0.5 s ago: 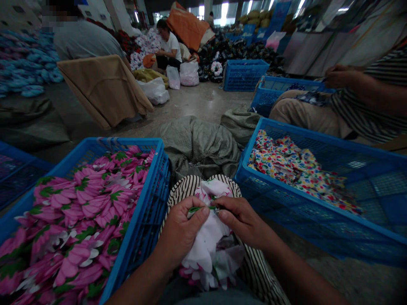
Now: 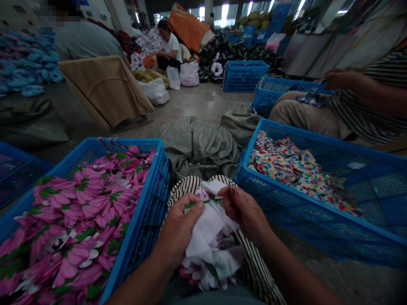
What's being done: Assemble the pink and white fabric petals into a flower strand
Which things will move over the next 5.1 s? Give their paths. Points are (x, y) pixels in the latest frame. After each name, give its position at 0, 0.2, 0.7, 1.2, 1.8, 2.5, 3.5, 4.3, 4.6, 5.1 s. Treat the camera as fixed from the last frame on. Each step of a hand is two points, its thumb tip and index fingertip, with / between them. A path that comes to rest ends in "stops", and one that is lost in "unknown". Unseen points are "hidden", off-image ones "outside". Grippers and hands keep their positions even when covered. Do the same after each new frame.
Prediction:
pink and white fabric flower with green base: (206, 227) (201, 220) (204, 221) (203, 224) (199, 212) (198, 209) (206, 208) (200, 199) (200, 212) hidden
small dark thread snips: (231, 197) (225, 206) hidden hidden (223, 197) (224, 194) (222, 188) (216, 200) (221, 193) (201, 202)
left hand: (206, 202)/(201, 209) (202, 198)/(198, 203) (203, 197)/(199, 203) (208, 204)/(202, 209) (195, 193)/(194, 190) (198, 194)/(199, 189) (206, 204)/(206, 220) (199, 195)/(199, 191) (184, 192)/(193, 198) unknown
right hand: (231, 194)/(219, 200) (216, 203)/(216, 199) (214, 191)/(211, 202) (214, 200)/(225, 214) (213, 201)/(213, 201) (217, 196)/(212, 200) (209, 188)/(214, 194) (202, 202)/(206, 205) (212, 198)/(213, 207) (200, 198)/(198, 209)

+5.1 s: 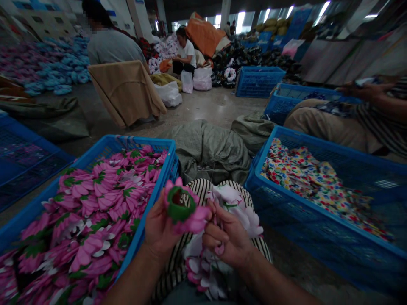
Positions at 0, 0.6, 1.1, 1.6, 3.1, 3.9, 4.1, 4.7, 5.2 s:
pink and white fabric flower with green base: hidden (224, 227) (229, 219) (219, 222) (217, 225) (216, 228) (210, 215) (220, 221) (216, 214)
small dark thread snips: (215, 206) (262, 195) (254, 206) (255, 200) (250, 201) (253, 196) (250, 197) (242, 214) hidden
right hand: (215, 202)/(212, 212) (249, 196)/(252, 205) (239, 210)/(239, 211) (240, 198)/(243, 204) (247, 206)/(234, 206) (243, 193)/(244, 199) (242, 196)/(239, 204) (228, 216)/(234, 219) (234, 205)/(223, 209)

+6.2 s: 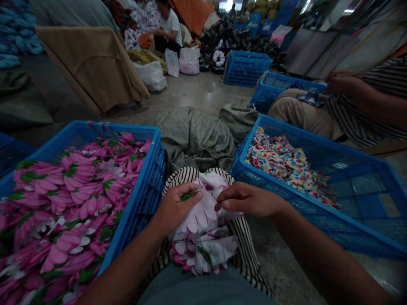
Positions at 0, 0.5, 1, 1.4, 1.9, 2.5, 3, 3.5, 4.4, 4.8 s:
pink and white fabric flower with green base: (199, 210) (200, 212) (200, 209) (203, 210) (205, 213) (203, 203) (201, 197) (207, 199) (196, 196) (193, 190)
small dark thread snips: hidden hidden hidden hidden hidden (221, 193) (222, 189) (224, 190) (232, 187) (229, 186)
left hand: (203, 194)/(204, 195) (206, 197)/(207, 199) (205, 194)/(205, 197) (205, 196)/(207, 199) (209, 201)/(211, 206) (202, 181)/(204, 178) (202, 180)/(204, 180) (208, 195)/(204, 191) (187, 182)/(189, 181) (187, 179)/(190, 176)
right hand: (222, 207)/(221, 218) (222, 209)/(225, 221) (225, 207)/(223, 216) (224, 210)/(227, 224) (224, 214)/(228, 228) (212, 199)/(209, 199) (211, 194)/(209, 195) (211, 191)/(214, 198) (223, 188)/(223, 196) (217, 190)/(217, 197)

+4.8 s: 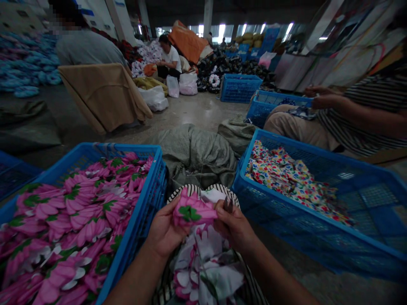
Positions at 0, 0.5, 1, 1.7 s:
pink and white fabric flower with green base: (193, 211) (196, 236) hidden hidden
pink and white fabric flower with green base: (218, 281) (218, 281) (218, 281) (222, 249)
small dark thread snips: (228, 205) (233, 202) (238, 199) (261, 209)
left hand: (187, 199)/(190, 195) (194, 219)/(198, 221) (91, 191)/(84, 189) (209, 235)/(207, 247)
right hand: (217, 209)/(218, 217) (206, 202)/(204, 212) (235, 199)/(237, 210) (252, 208)/(247, 217)

